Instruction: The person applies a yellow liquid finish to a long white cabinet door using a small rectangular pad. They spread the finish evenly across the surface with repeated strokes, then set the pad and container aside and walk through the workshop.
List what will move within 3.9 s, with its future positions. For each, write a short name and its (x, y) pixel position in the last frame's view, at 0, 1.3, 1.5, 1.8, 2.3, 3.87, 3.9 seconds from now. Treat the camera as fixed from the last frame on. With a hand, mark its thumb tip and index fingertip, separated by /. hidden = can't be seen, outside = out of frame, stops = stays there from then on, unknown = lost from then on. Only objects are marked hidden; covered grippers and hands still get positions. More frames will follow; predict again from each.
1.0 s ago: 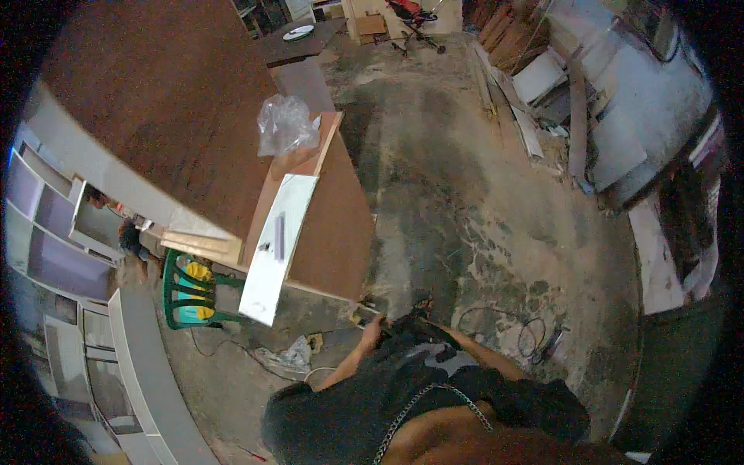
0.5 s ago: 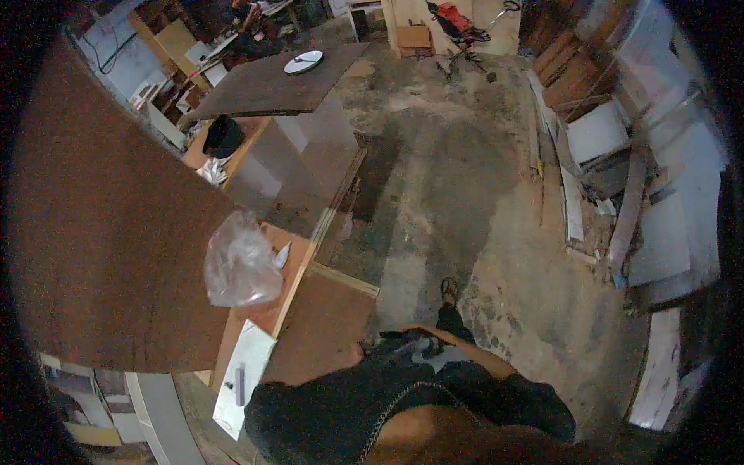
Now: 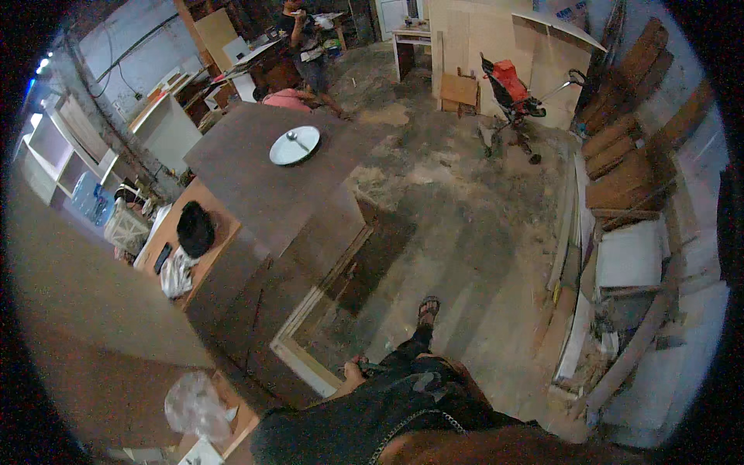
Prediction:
left hand: (359, 349)/(368, 355) (420, 136)/(421, 143) (406, 106)/(409, 111) (404, 82)/(404, 87) (386, 97)/(388, 102) (258, 91)/(259, 94) (256, 92)/(258, 94)
right hand: (422, 360)/(423, 356) (468, 91)/(470, 94) (460, 94)/(463, 95) (456, 73)/(458, 74) (387, 34)/(389, 35) (238, 90)/(240, 89) (238, 91)/(240, 90)

